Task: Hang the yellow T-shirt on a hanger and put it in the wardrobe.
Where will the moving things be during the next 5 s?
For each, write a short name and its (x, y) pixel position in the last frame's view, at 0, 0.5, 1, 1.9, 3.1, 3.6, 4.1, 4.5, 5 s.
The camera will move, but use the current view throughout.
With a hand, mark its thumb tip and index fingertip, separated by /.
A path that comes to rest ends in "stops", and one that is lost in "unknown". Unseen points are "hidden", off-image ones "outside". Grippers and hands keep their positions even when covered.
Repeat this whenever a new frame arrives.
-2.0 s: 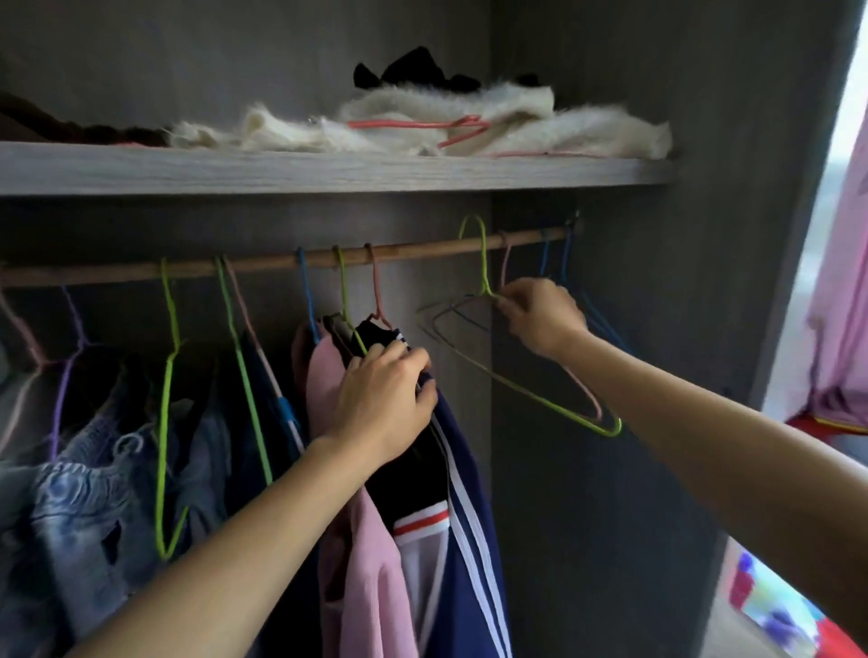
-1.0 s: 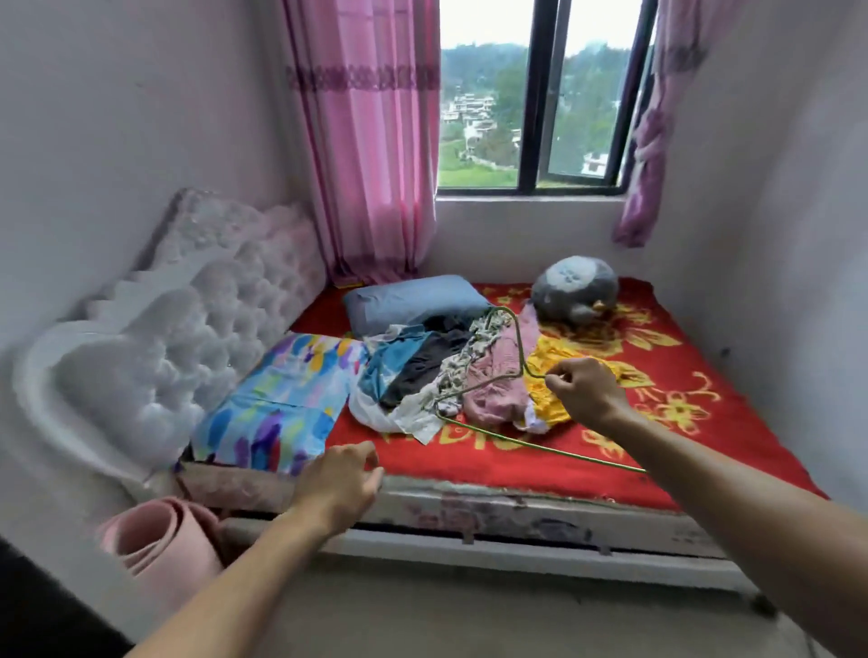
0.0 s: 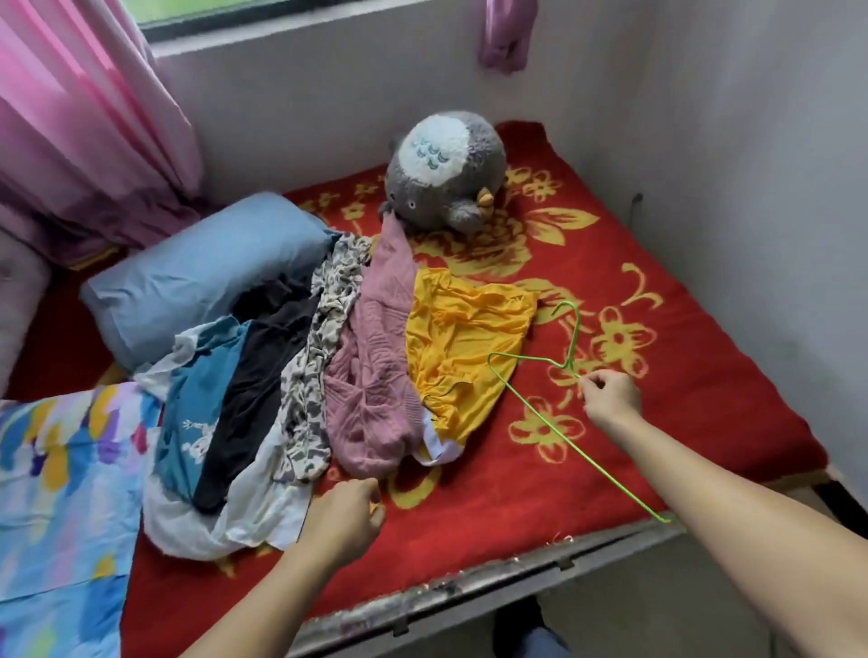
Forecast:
green wire hanger: (564, 369) (564, 395) (563, 400) (563, 400) (563, 400) (563, 400) (563, 400) (563, 400) (542, 398)
yellow T-shirt with white collar: (461, 346) (461, 346) (460, 338) (432, 371) (397, 365) (301, 348) (377, 443) (428, 443) (448, 427)
left hand: (385, 497)/(380, 500) (414, 454)/(424, 435) (416, 363)/(409, 378) (351, 510)/(348, 508) (307, 397)/(308, 383) (134, 270)/(155, 262) (264, 375)/(239, 402) (392, 382)/(401, 376) (412, 372)/(417, 365)
right hand: (583, 384)/(577, 392) (565, 407)/(571, 399) (448, 419)/(460, 398) (386, 414)/(378, 406) (411, 334)/(423, 335) (339, 148)/(347, 172) (436, 297)/(459, 321) (510, 390)/(511, 394) (536, 389)/(554, 395)

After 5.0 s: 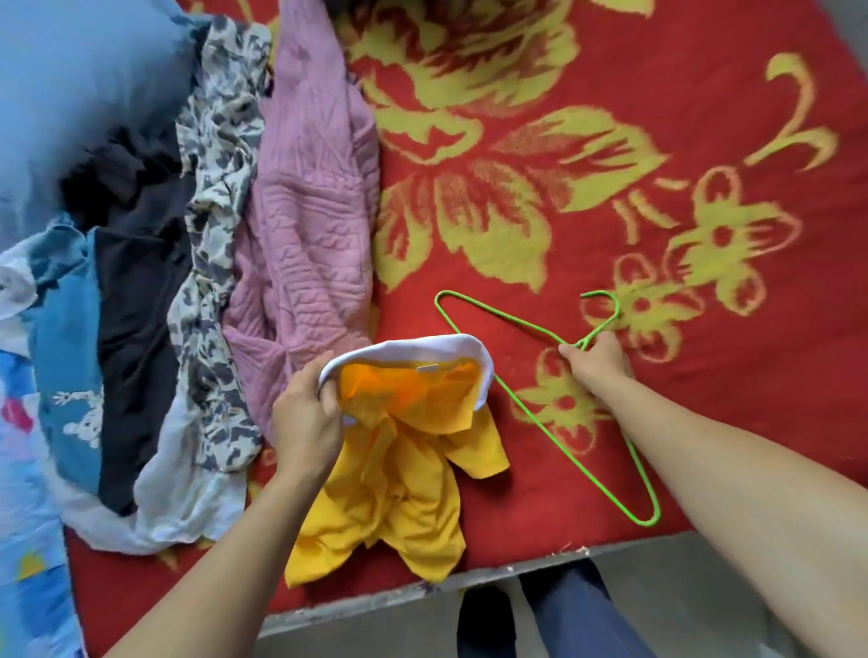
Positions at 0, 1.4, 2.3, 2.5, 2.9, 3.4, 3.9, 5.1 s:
green wire hanger: (567, 349) (276, 405) outside hidden hidden hidden hidden hidden
yellow T-shirt with white collar: (400, 461) (316, 523) (128, 643) outside outside outside hidden hidden
left hand: (328, 375)/(341, 353) (152, 440)/(200, 448) outside unknown
right hand: (559, 345)/(588, 348) (255, 413)/(273, 426) (108, 572)/(154, 550) outside unknown

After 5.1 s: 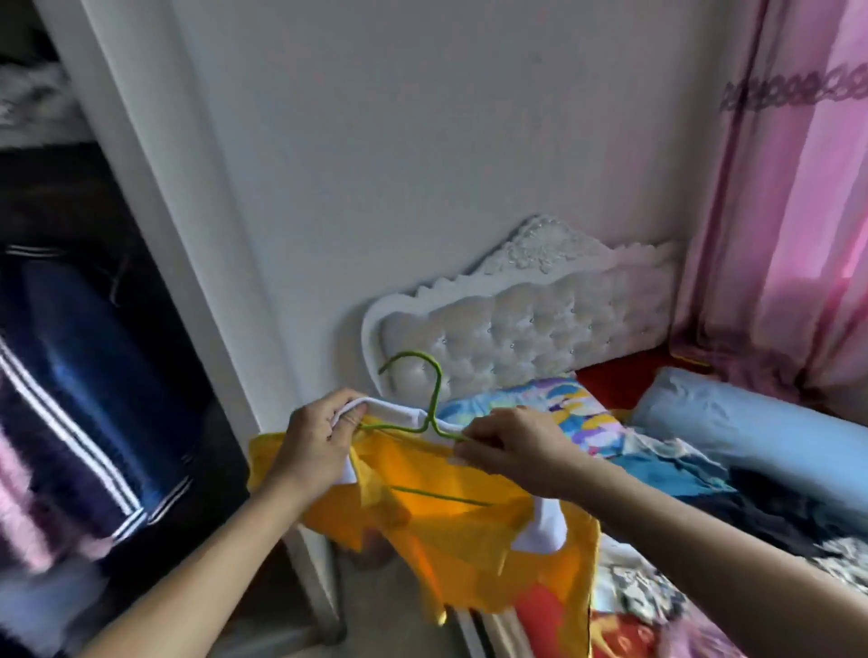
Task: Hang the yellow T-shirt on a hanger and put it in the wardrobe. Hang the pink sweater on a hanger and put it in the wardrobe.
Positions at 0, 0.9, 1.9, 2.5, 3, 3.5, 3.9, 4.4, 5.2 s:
green wire hanger: (431, 426) outside outside outside outside hidden hidden hidden hidden
yellow T-shirt with white collar: (454, 522) outside outside outside outside hidden hidden hidden hidden
pink wire hanger: hidden (142, 233) (142, 233) (138, 220) (118, 246) (260, 398) (508, 652) outside outside
left hand: (366, 406)/(378, 409) outside outside outside/(4, 267) (18, 290)/(39, 294) (178, 413)/(194, 413) (328, 551)/(339, 551) (558, 536)/(551, 535) outside/(705, 657)
right hand: (451, 448)/(472, 454) outside (45, 238)/(38, 244) (134, 243)/(127, 249) (106, 266)/(102, 280) (236, 433)/(216, 446) outside outside outside

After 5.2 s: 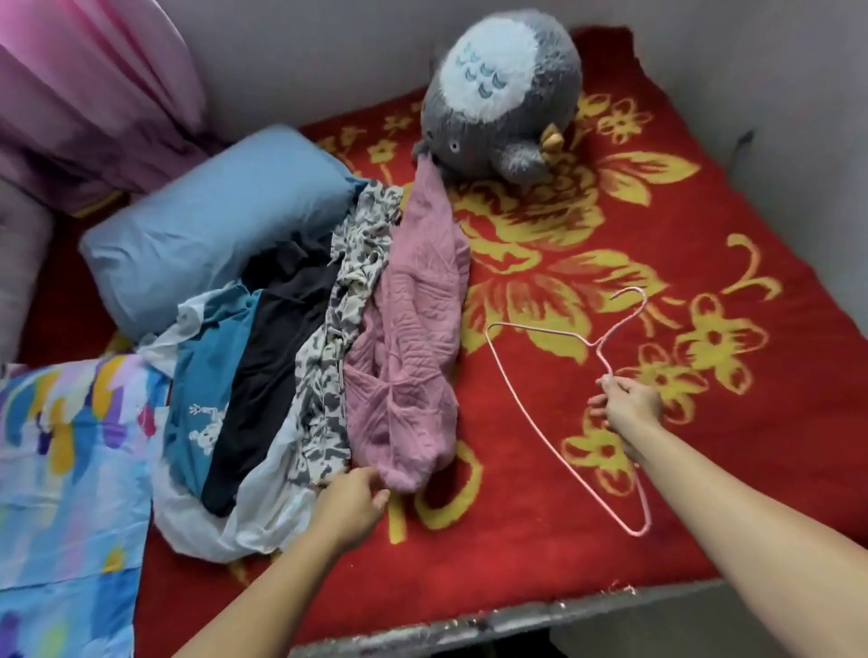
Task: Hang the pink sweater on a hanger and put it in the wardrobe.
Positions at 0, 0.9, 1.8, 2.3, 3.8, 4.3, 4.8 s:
pink wire hanger: (594, 347) (595, 395) (595, 395) (595, 395) (595, 395) (573, 382) (482, 359)
pink knit sweater: (411, 332) (392, 353) (372, 400) (262, 545) (437, 553) (442, 536) (428, 519)
left hand: (387, 491)/(384, 497) (308, 467)/(304, 456) (305, 515)/(283, 471) outside (336, 464)/(338, 456) (371, 487)/(366, 461) (345, 407)/(341, 422)
right hand: (607, 379)/(595, 386) (438, 404)/(415, 384) (409, 447)/(405, 434) (175, 612)/(250, 572) (491, 436)/(487, 426) (572, 377)/(597, 390) (470, 345)/(482, 367)

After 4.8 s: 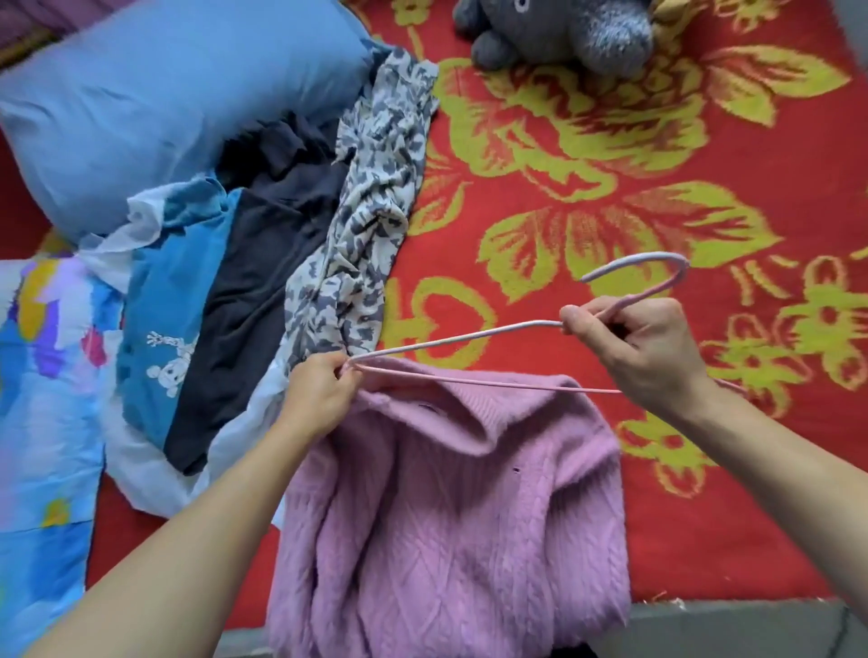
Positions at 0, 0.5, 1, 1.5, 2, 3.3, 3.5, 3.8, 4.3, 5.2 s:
pink wire hanger: (576, 326) (451, 371) (440, 373) (378, 400) (351, 414) (438, 379) (425, 394) (389, 379) outside hidden
pink knit sweater: (454, 516) (447, 531) (440, 537) (435, 552) (434, 542) (429, 540) (429, 542) (421, 539) outside hidden
left hand: (356, 367)/(349, 388) (369, 359)/(374, 392) (360, 409)/(333, 428) (390, 386)/(387, 391) (350, 396)/(342, 426) (301, 430)/(311, 438) (300, 414)/(316, 414) (247, 393)/(292, 393) outside unknown
right hand: (570, 304)/(574, 337) (448, 375)/(454, 386) (427, 367)/(429, 376) (433, 384)/(438, 416) (481, 455)/(494, 446) (466, 393)/(478, 390) (415, 395)/(434, 396) (381, 375)/(407, 396) outside unknown

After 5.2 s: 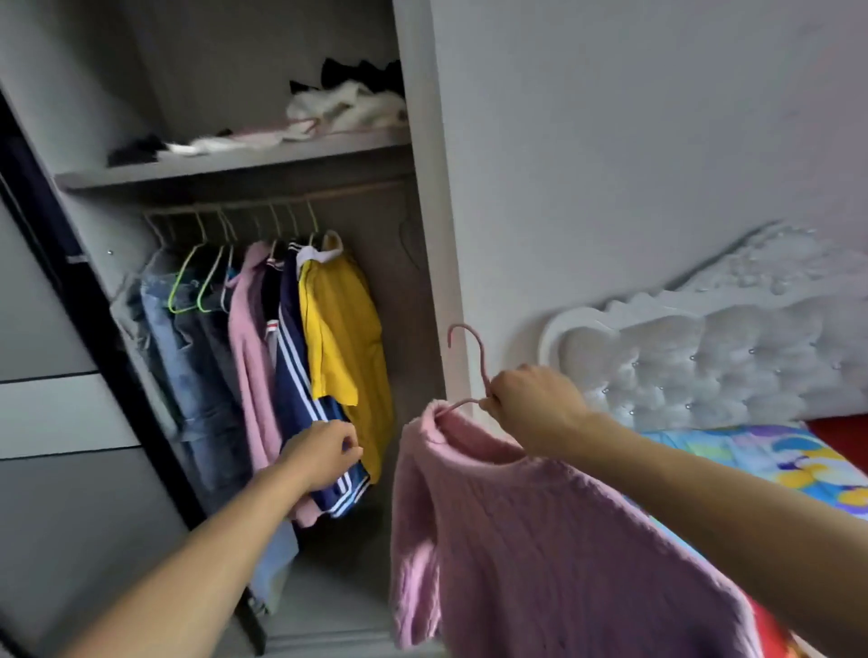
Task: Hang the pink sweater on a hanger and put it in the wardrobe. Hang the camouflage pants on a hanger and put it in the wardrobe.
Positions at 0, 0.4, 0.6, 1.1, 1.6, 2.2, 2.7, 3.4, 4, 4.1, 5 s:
pink wire hanger: (484, 397) (354, 311) (340, 269) (337, 209) (326, 221) (320, 227) (320, 227) hidden hidden hidden hidden
pink knit sweater: (549, 556) (371, 428) (349, 382) (357, 289) (337, 301) (316, 317) (316, 317) hidden hidden hidden hidden
blue wire hanger: hidden hidden hidden (396, 210) (396, 210) (400, 220) (376, 229) (659, 450) outside outside outside
left hand: (361, 449)/(354, 457) (278, 373)/(273, 377) (282, 341)/(281, 344) (276, 269)/(276, 263) (274, 252)/(277, 249) (345, 259)/(349, 258) (341, 271)/(343, 271) (517, 489)/(525, 486) (760, 623)/(750, 615) (794, 627)/(783, 618) outside
right hand: (478, 392)/(496, 398) (362, 310)/(376, 315) (354, 267)/(361, 261) (338, 212)/(347, 203) (322, 228)/(335, 233) (404, 233)/(415, 232) (378, 234)/(387, 241) (664, 472)/(695, 496) outside outside outside

